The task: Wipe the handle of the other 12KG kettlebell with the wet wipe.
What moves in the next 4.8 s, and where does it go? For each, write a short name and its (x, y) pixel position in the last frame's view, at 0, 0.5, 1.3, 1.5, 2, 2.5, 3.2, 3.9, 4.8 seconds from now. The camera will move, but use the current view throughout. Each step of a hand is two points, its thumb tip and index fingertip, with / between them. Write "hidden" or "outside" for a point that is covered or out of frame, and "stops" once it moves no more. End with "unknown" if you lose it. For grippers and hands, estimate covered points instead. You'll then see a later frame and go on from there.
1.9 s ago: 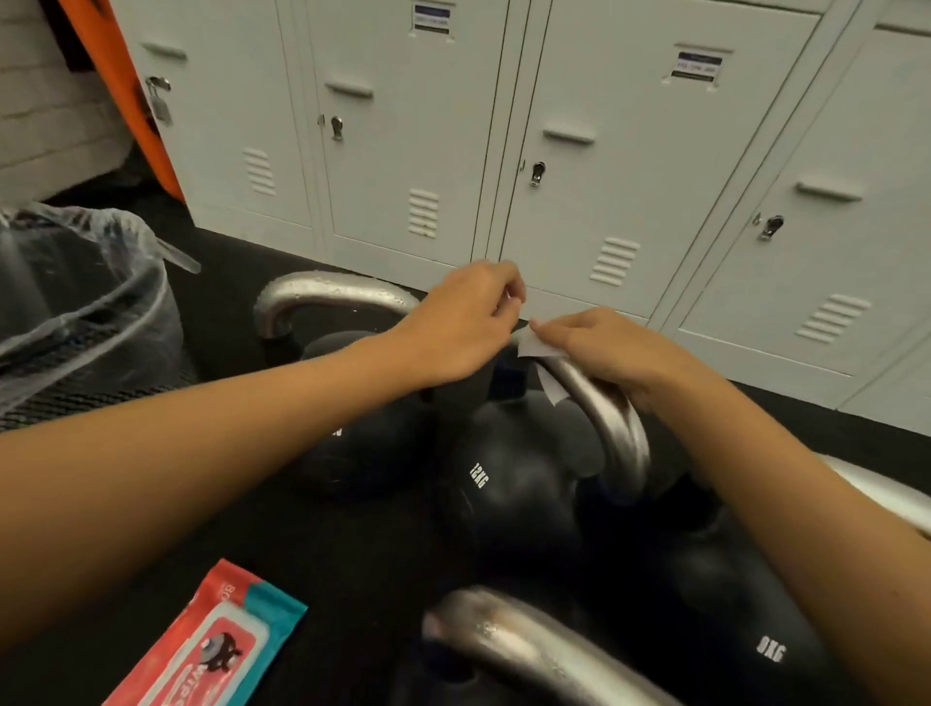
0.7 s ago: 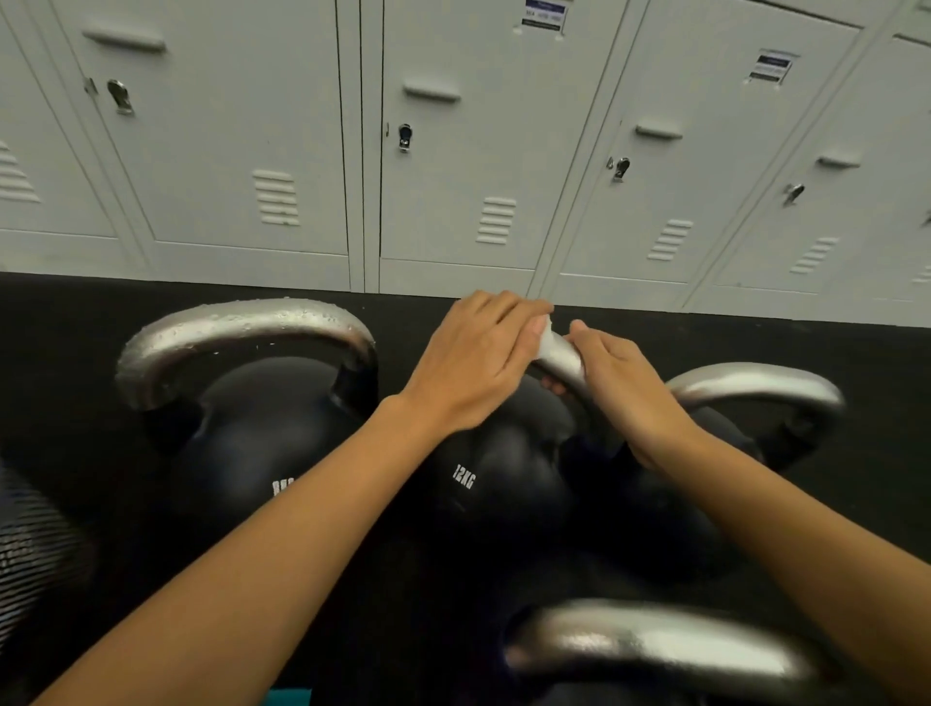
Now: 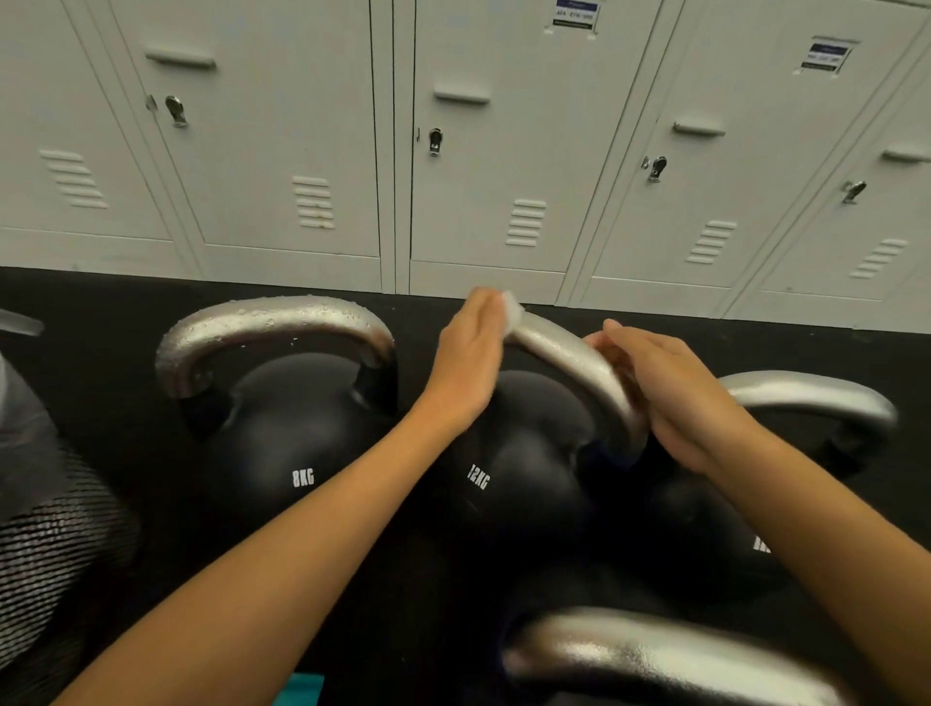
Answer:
white wet wipe: (509, 311) (481, 346) (618, 389) (579, 376) (619, 426) (489, 337) (594, 390) (574, 368) (612, 444)
left hand: (498, 301)/(512, 324) (472, 312)/(503, 338) (644, 393)/(611, 298) (561, 404)/(537, 329) (513, 451)/(478, 376) (505, 474)/(457, 398) (503, 479)/(461, 405) (502, 479)/(460, 405) (495, 486)/(462, 407)
right hand: (601, 322)/(572, 353) (691, 306)/(656, 321) (663, 299)/(619, 295) (579, 347)/(567, 307) (627, 401)/(604, 363) (478, 318)/(486, 310) (602, 369)/(569, 357) (586, 343)/(551, 344) (625, 418)/(581, 427)

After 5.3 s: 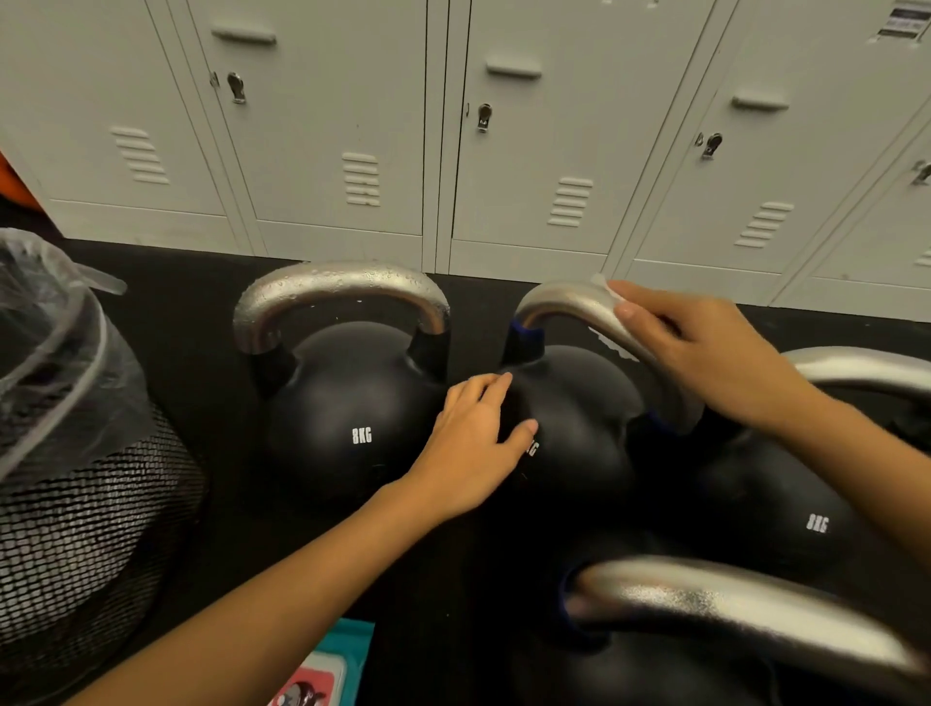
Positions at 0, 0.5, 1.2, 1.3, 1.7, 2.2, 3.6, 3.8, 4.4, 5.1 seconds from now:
white wet wipe: (607, 311) (583, 289) (536, 331) (550, 309) (524, 342) (532, 326) (626, 310) (679, 371) (548, 300) (694, 276)
left hand: (533, 417)/(509, 361) (555, 236)/(572, 221) (535, 334)/(520, 299) (555, 328)/(532, 274) (535, 355)/(519, 324) (546, 340)/(526, 298) (697, 362)/(671, 359) (697, 424)/(688, 409) (547, 274)/(569, 294) (667, 278)/(676, 240)
right hand: (618, 309)/(591, 278) (556, 306)/(554, 251) (615, 302)/(601, 295) (615, 303)/(604, 296) (615, 302)/(601, 293) (617, 304)/(603, 293) (723, 294)/(705, 283) (745, 286)/(729, 272) (680, 323)/(658, 326) (715, 254)/(676, 263)

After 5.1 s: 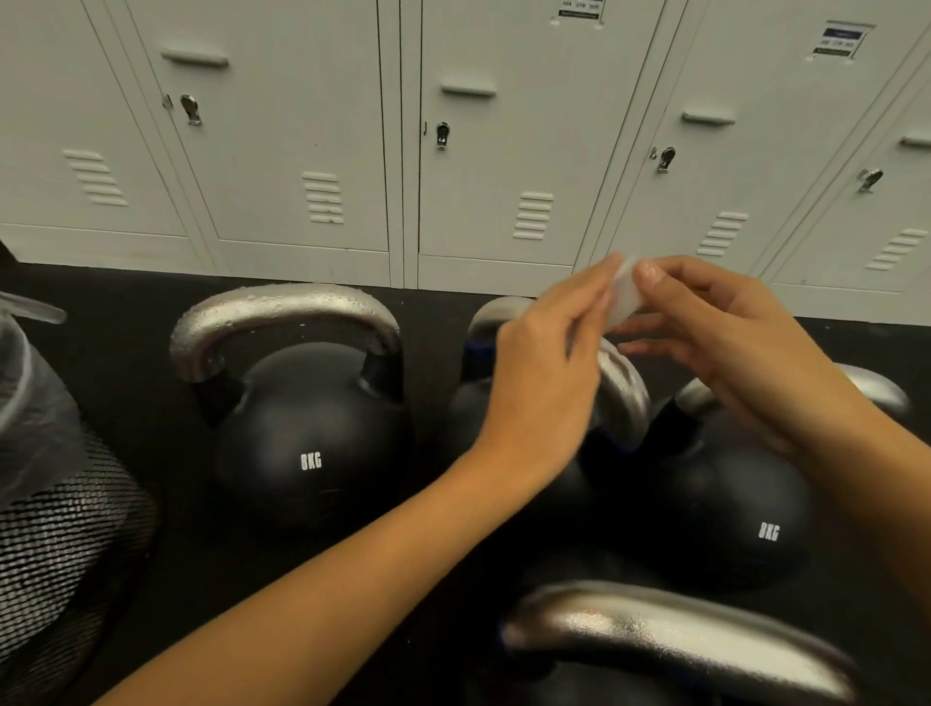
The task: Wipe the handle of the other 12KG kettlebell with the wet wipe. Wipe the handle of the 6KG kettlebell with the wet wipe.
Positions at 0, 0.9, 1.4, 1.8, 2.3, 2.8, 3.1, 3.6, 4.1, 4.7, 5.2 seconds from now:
white wet wipe: (624, 294) (623, 402) (568, 371) (485, 315) (476, 324) (487, 318) (477, 324) (479, 312) (422, 306) (406, 339) (366, 332)
left hand: (598, 297)/(607, 259) (603, 355)/(609, 327) (489, 374)/(499, 358) (477, 417)/(486, 403) (495, 447)/(480, 414) (497, 440)/(487, 411) (487, 445)/(478, 414) (485, 445)/(480, 415) (404, 437)/(403, 407) (341, 450)/(314, 386) (334, 453)/(311, 389)
right hand: (639, 273)/(608, 281) (647, 363)/(640, 333) (561, 310)/(561, 355) (479, 303)/(490, 320) (459, 328)/(477, 328) (474, 325)/(468, 312) (463, 309)/(485, 321) (470, 305)/(473, 300) (404, 259)/(405, 279) (397, 303)/(365, 315) (365, 262)/(344, 334)

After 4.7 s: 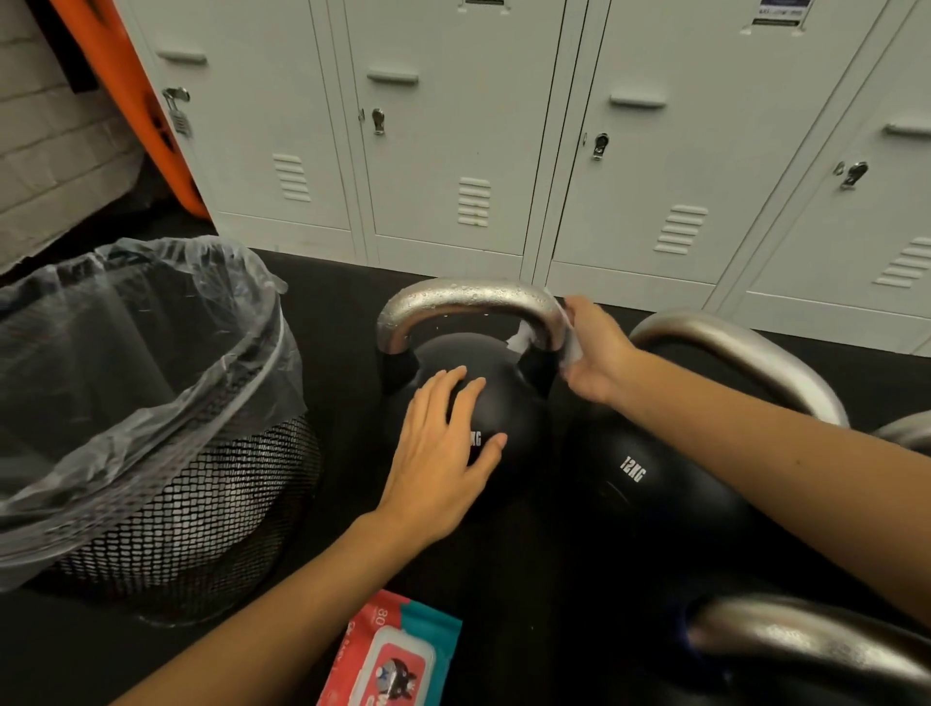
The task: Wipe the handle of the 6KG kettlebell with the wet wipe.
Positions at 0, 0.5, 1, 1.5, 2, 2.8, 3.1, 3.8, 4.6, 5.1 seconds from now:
white wet wipe: (561, 339) (532, 328) (553, 317) (544, 358) (547, 390) (555, 308) (553, 329) (536, 329) (553, 338) (543, 375)
left hand: (503, 433)/(483, 372) (497, 435)/(480, 374) (487, 430)/(478, 372) (491, 425)/(480, 366) (492, 426)/(482, 369) (493, 429)/(483, 371) (492, 432)/(483, 371) (485, 436)/(480, 374) stops
right hand: (557, 304)/(527, 312) (537, 263)/(516, 328) (556, 290)/(520, 318) (545, 374)/(534, 351) (525, 383)/(536, 383) (530, 337)/(534, 307) (521, 362)/(529, 334) (556, 233)/(518, 331) (578, 295)/(518, 327) (576, 315)/(555, 331)

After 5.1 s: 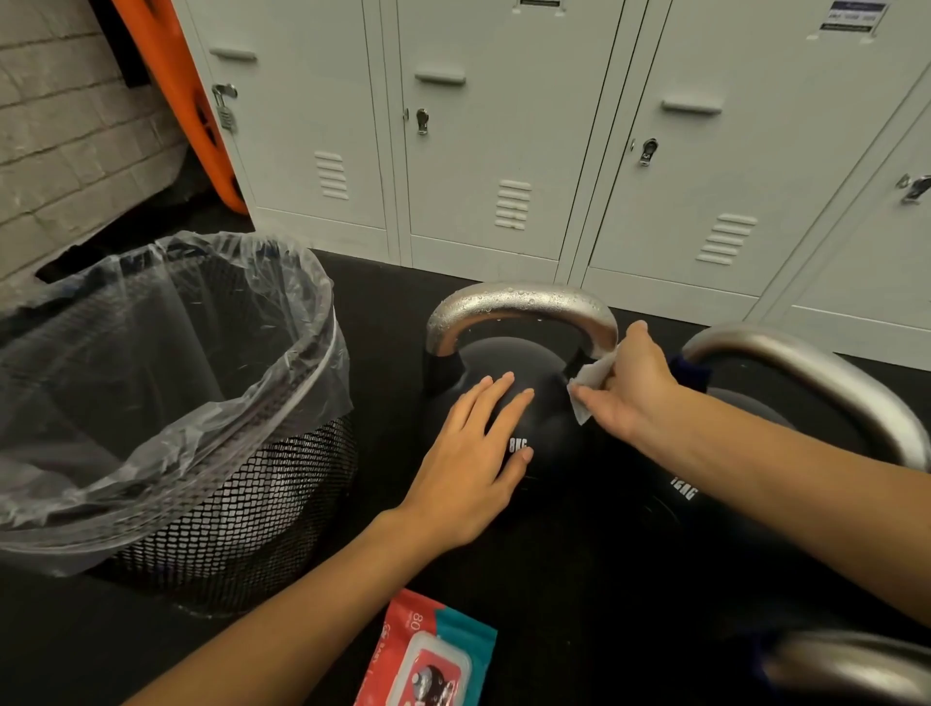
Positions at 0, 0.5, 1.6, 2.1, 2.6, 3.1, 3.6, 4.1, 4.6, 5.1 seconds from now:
white wet wipe: (589, 384) (567, 349) (581, 405) (574, 406) (593, 418) (627, 373) (643, 358) (639, 369) (622, 338) (611, 325)
left hand: (532, 443)/(531, 380) (529, 446)/(529, 383) (528, 442)/(530, 383) (528, 443)/(529, 383) (525, 445)/(530, 384) (536, 435)/(533, 386) (630, 385)/(610, 369) (610, 378)/(608, 374) (607, 377)/(609, 375) (611, 410)/(611, 391)
right hand: (628, 324)/(602, 339) (640, 283)/(565, 324) (571, 397)/(578, 402) (560, 385)/(574, 402) (581, 404)/(583, 409) (621, 362)/(621, 363) (616, 355)/(617, 348) (633, 387)/(642, 380) (646, 323)/(640, 315) (616, 302)/(595, 298)

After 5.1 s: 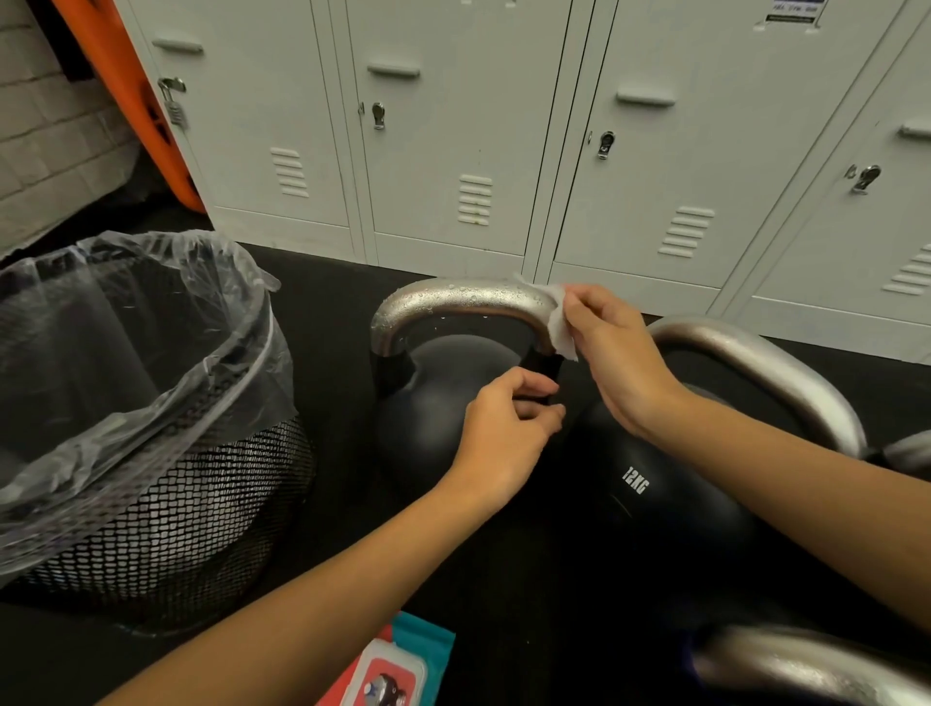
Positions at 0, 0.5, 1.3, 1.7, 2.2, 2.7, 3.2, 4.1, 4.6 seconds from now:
white wet wipe: (559, 320) (526, 339) (539, 305) (534, 312) (537, 309) (529, 293) (520, 336) (505, 332) (499, 294)
left hand: (560, 406)/(560, 387) (482, 413)/(479, 382) (482, 431)/(480, 386) (480, 432)/(482, 386) (476, 435)/(479, 386) stops
right hand: (563, 296)/(542, 293) (550, 299)/(518, 319) (547, 296)/(521, 294) (533, 342)/(539, 270) (521, 334)/(532, 277) (514, 299)/(507, 282) (531, 287)/(522, 313) (505, 265)/(490, 297) (508, 277)/(473, 271)

